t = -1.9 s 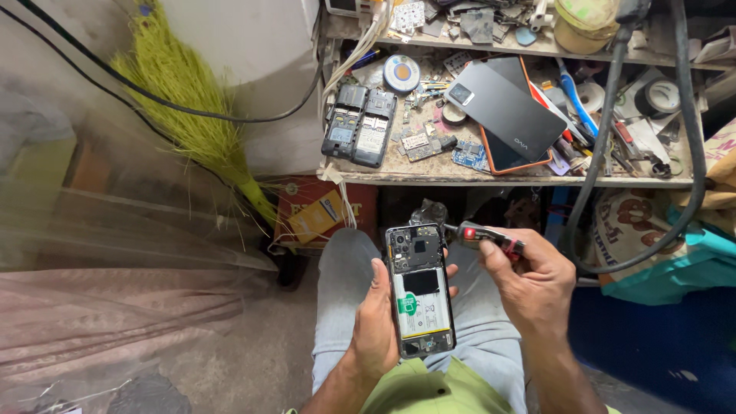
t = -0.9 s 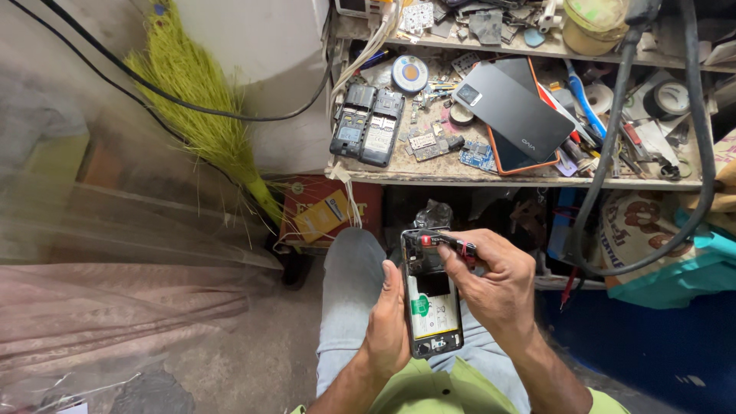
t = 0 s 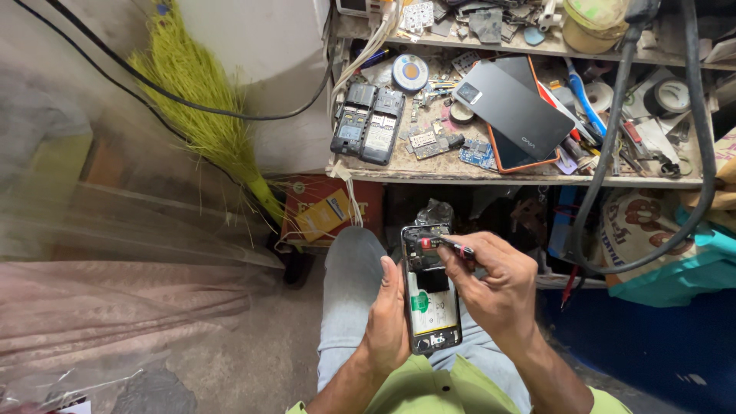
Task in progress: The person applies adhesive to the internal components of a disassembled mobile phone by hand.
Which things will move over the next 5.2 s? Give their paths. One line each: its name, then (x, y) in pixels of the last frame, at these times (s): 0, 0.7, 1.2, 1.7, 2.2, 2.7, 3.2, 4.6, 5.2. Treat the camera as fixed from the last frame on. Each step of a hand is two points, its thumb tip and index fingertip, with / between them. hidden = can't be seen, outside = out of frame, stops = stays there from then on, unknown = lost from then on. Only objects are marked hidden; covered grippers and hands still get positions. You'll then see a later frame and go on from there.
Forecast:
opened smartphone with exposed battery: (431, 289) (430, 289) (430, 287) (430, 287) (429, 285) (428, 284) (426, 280) stops
black and red glue tube: (444, 246) (443, 253) (446, 265) (446, 269) (451, 273) (446, 279) (444, 287) (447, 308) (448, 305)
left hand: (383, 259)/(436, 255) (382, 259)/(433, 252) (380, 259)/(433, 251) (380, 257)/(434, 250) (380, 254)/(433, 249) (377, 255)/(436, 248) (376, 254)/(437, 248) (373, 249)/(430, 240) (373, 248)/(431, 239)
right hand: (442, 252)/(444, 237) (442, 261)/(444, 246) (445, 272)/(446, 257) (445, 276)/(445, 259) (448, 281)/(450, 265) (446, 286)/(446, 268) (446, 294)/(444, 277) (449, 315)/(446, 297) (447, 312)/(447, 294)

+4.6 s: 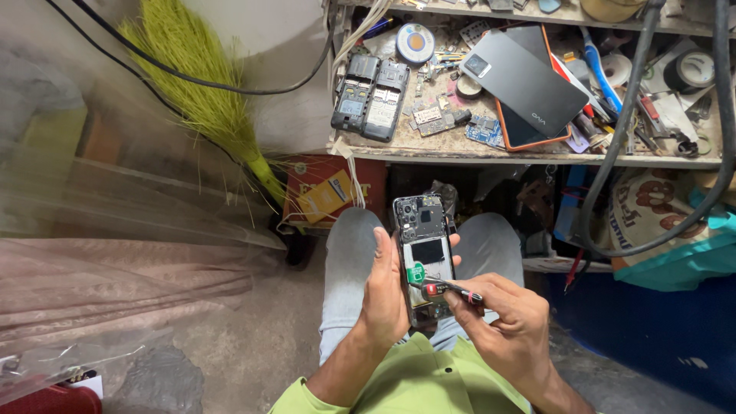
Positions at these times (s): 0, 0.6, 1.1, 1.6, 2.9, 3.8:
opened smartphone with exposed battery: (424, 259) (426, 259) (423, 255) (423, 251) (419, 247) (413, 246)
black and red glue tube: (450, 291) (451, 288) (450, 302) (451, 308) (456, 323) (476, 318)
left hand: (375, 231)/(433, 223) (375, 230)/(435, 222) (373, 227)/(434, 219) (371, 224)/(434, 217) (366, 221)/(429, 212) (364, 226)/(421, 209)
right hand: (451, 298)/(448, 280) (450, 295)/(449, 277) (450, 307)/(448, 290) (451, 315)/(449, 295) (457, 329)/(454, 310) (475, 322)/(474, 308)

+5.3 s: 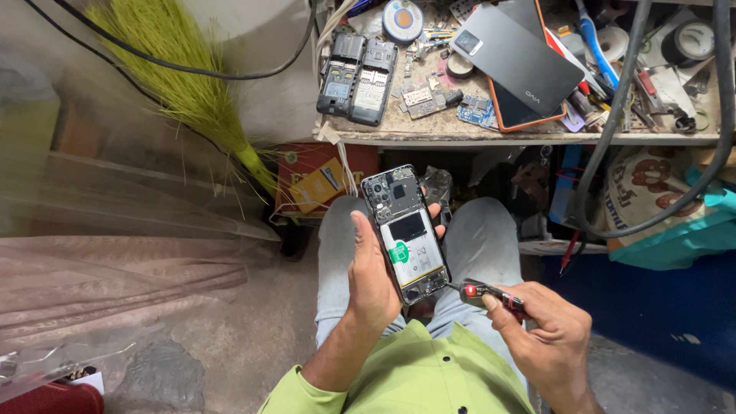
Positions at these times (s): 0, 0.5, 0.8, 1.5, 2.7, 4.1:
black and red glue tube: (490, 297) (493, 293) (495, 297) (489, 298) (451, 312) (443, 261)
right hand: (489, 301)/(489, 291) (493, 297)/(494, 289) (494, 300)/(496, 292) (489, 300)/(490, 293) (454, 317)/(451, 303) (441, 271)/(446, 244)

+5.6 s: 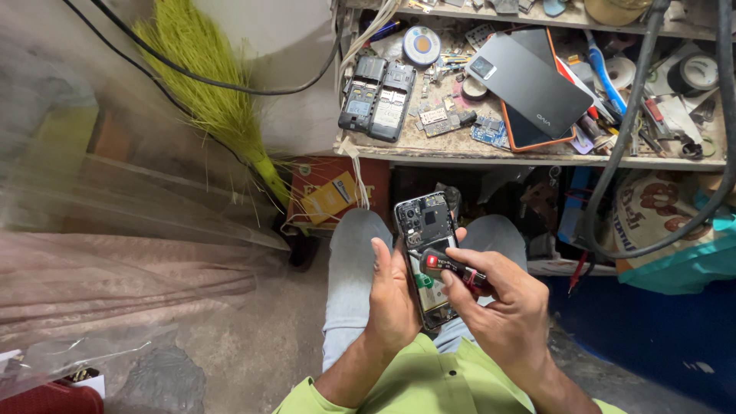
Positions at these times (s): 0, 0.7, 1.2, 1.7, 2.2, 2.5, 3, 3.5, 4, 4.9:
opened smartphone with exposed battery: (431, 259) (436, 264) (437, 265) (441, 276) (443, 278) (445, 280) (443, 279) (443, 281) stops
black and red glue tube: (453, 269) (451, 250) (452, 245) (483, 217) (470, 234) (467, 234) (463, 238) (509, 204) (470, 243) (460, 264)
left hand: (370, 241)/(434, 219) (375, 245)/(432, 224) (378, 247)/(432, 226) (380, 248)/(448, 231) (380, 242)/(449, 235) (381, 243)/(449, 234) (382, 241)/(449, 232) (377, 238)/(450, 233) (383, 240)/(454, 240) (382, 235)/(453, 240)
right hand: (444, 276)/(452, 247) (443, 259)/(451, 231) (445, 252)/(453, 225) (494, 221)/(488, 202) (467, 243)/(473, 220) (463, 241)/(469, 219) (461, 244)/(465, 221) (512, 206)/(515, 189) (469, 252)/(469, 232) (466, 272)/(462, 253)

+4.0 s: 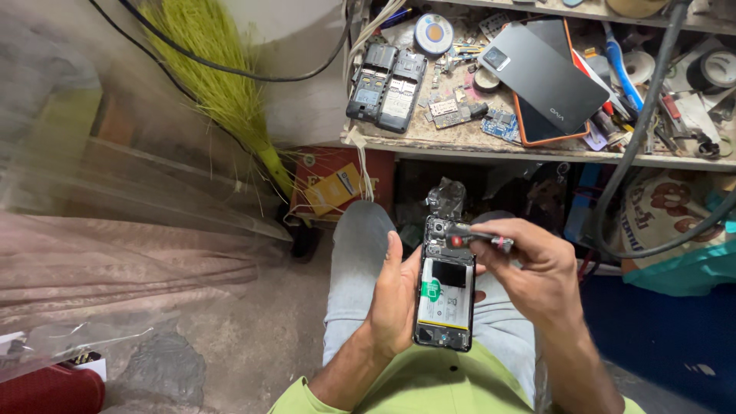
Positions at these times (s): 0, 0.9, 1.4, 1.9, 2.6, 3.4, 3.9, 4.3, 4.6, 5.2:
black and red glue tube: (476, 239) (465, 260) (592, 230) (566, 240) (465, 230) (412, 210) (417, 217) stops
small black glue cap: (480, 110) (480, 110) (480, 110) (480, 110) (480, 110) (503, 91) (462, 198) (459, 203) (460, 203) (452, 206)
left hand: (387, 234)/(459, 235) (387, 230)/(458, 236) (417, 219)/(461, 252) (468, 232)/(458, 262) (483, 256)/(484, 211) (436, 225)/(417, 182) (430, 233)/(422, 189) (432, 234)/(424, 190) (431, 235)/(425, 191) (427, 232)/(418, 188)
right hand: (474, 248)/(475, 228) (471, 268)/(468, 249) (609, 240)/(604, 224) (588, 248)/(574, 230) (474, 241)/(455, 228) (489, 102)/(499, 91) (480, 196)/(469, 193) (476, 198)/(466, 200) stops

